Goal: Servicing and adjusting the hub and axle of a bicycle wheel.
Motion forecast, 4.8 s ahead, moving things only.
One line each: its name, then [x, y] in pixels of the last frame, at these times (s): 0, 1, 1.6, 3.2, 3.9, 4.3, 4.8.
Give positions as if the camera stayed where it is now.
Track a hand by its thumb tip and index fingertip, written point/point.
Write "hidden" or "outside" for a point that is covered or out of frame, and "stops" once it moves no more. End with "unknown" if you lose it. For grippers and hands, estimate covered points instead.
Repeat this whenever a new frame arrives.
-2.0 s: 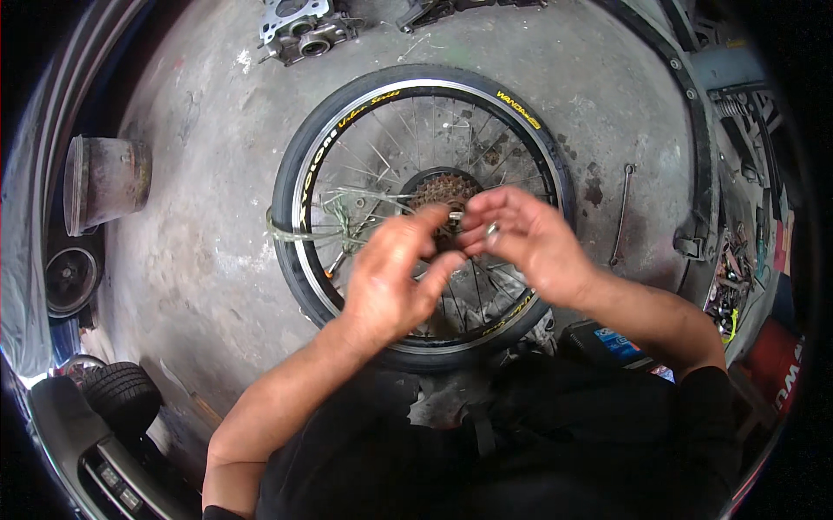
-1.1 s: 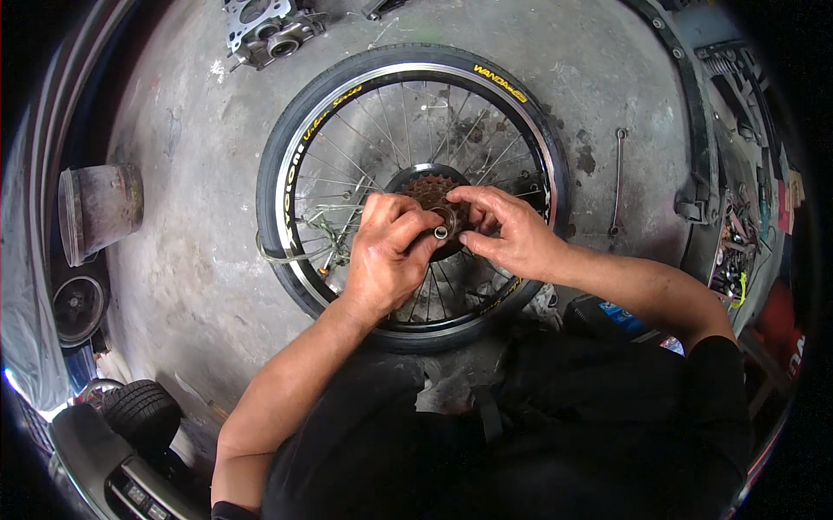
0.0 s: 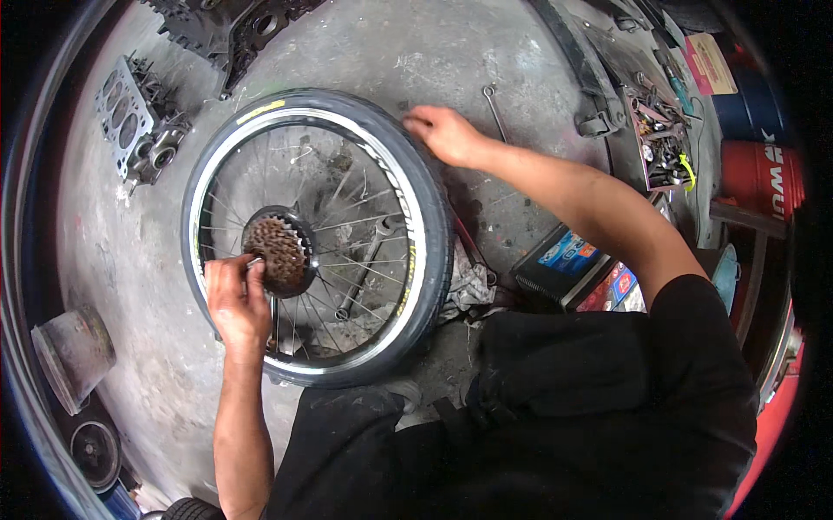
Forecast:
bicycle wheel with rusty sprockets: [316, 238] [299, 244] [295, 251] [271, 269] [285, 253] [298, 235] [296, 243]
small silver axle nut: hidden hidden [183, 285] [238, 264] hidden hidden [239, 267]
small metal axle washer: hidden [322, 231] hidden [253, 249] hidden hidden hidden
left hand: [260, 265]/[253, 260] [295, 293]/[268, 260] [190, 285]/[179, 278] [247, 270]/[231, 262] [245, 275]/[235, 260] [235, 275]/[229, 272] [241, 277]/[230, 274]
right hand: [407, 131]/[407, 133] [342, 233]/[346, 220] [443, 189]/[436, 176] [264, 253]/[250, 241] [256, 276]/[253, 260] [249, 281]/[255, 271] [253, 276]/[250, 260]

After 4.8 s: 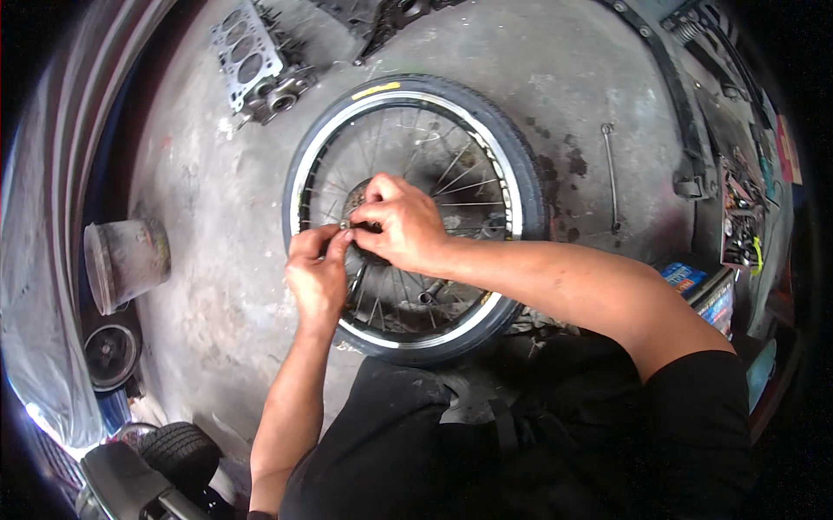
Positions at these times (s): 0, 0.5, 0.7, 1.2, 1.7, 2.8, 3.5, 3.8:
small silver axle nut: [345, 225] [348, 227] [344, 228] [344, 227] [323, 228] [339, 226] hidden hidden
small metal axle washer: hidden hidden hidden hidden [348, 226] [488, 99] hidden hidden
left hand: [344, 235]/[334, 229] [351, 239]/[345, 223] [348, 239]/[340, 225] [348, 234]/[339, 223] [326, 232]/[320, 222] [341, 234]/[337, 219] [327, 228]/[330, 211] [332, 234]/[323, 224]
right hand: [360, 237]/[360, 222] [359, 241]/[361, 226] [358, 241]/[362, 228] [358, 235]/[359, 219] [361, 235]/[353, 219] [490, 103]/[501, 110] [529, 182]/[526, 163] [520, 188]/[518, 182]

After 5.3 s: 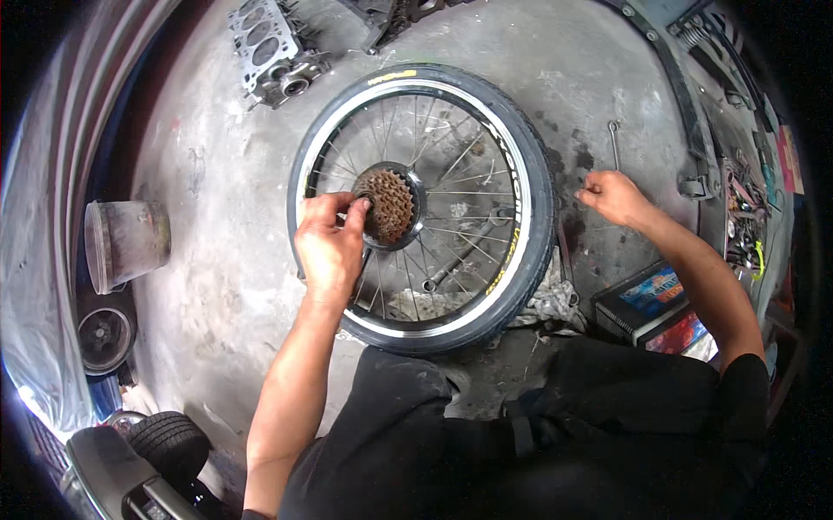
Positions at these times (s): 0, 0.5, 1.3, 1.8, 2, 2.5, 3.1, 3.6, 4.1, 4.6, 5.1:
bicycle wheel with rusty sprockets: [419, 208] [412, 208] [406, 211] stops
left hand: [362, 203]/[351, 202] [357, 215]/[349, 198] [355, 212]/[348, 194] [358, 217]/[351, 203] [362, 218]/[349, 202] [364, 215]/[355, 202] [361, 218]/[353, 202] [357, 215]/[349, 206] [361, 228]/[351, 215] [355, 218]/[342, 212] [356, 218]/[351, 209]
right hand: [583, 197]/[597, 197] [584, 190]/[597, 193] [526, 166]/[527, 147] [368, 218]/[366, 204] stops

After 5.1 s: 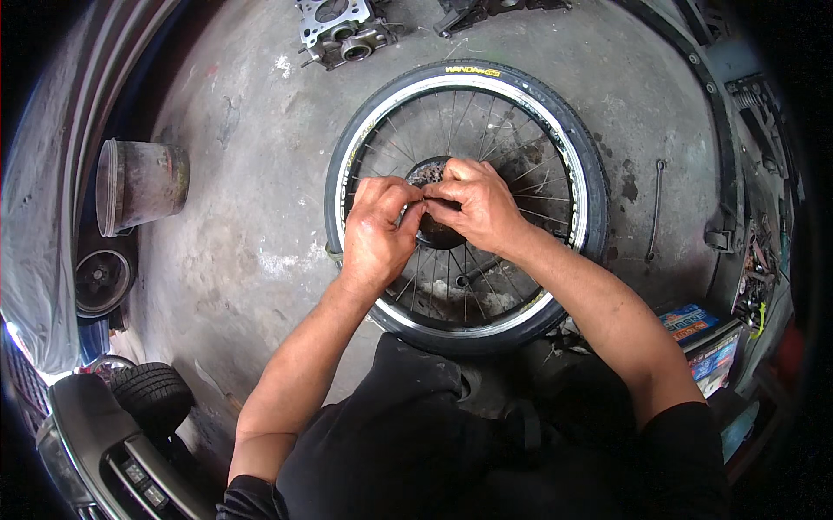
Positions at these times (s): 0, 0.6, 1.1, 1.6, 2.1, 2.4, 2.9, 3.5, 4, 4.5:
bicycle wheel with rusty sprockets: [466, 207] [466, 206] [467, 204] [471, 204] [476, 206] [478, 206] stops
small silver axle nut: [420, 197] [421, 196] [417, 197] [414, 198] [412, 199] [418, 197] [414, 199] [406, 198] [400, 197] [413, 202]
left hand: [418, 206]/[417, 196] [419, 208]/[414, 199] [424, 207]/[413, 193] [425, 207]/[409, 199] [419, 209]/[409, 193] [421, 206]/[418, 191] [414, 209]/[410, 195] [406, 206]/[413, 185] [395, 207]/[396, 191] [392, 198]/[375, 157]
right hand: [432, 210]/[430, 195] [432, 209]/[430, 194] [432, 213]/[429, 192] [428, 214]/[427, 196] [425, 215]/[426, 198] [424, 215]/[428, 199] [425, 214]/[426, 196] [418, 216]/[427, 209] [414, 217]/[418, 207] [425, 215]/[426, 199]

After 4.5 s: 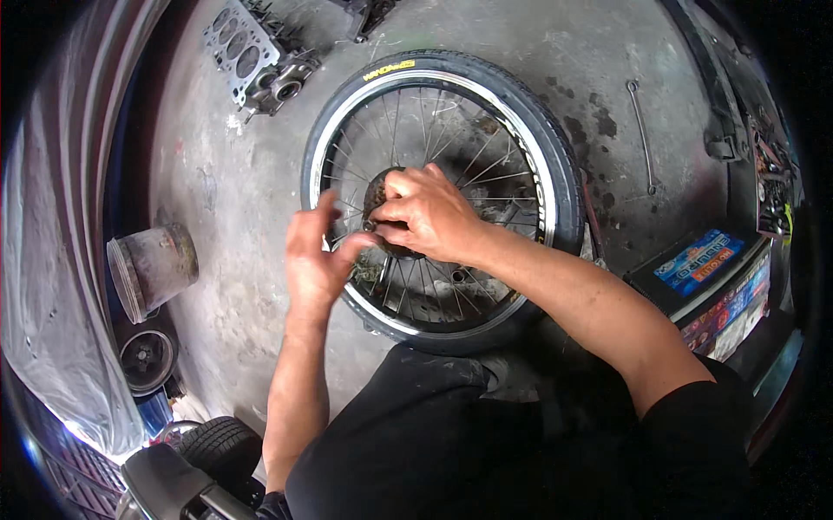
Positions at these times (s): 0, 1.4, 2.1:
left hand: [352, 226]/[322, 194] [362, 225]/[332, 206] [369, 235]/[355, 211]
right hand: [385, 233]/[381, 217] [389, 227]/[382, 215] [420, 178]/[434, 178]

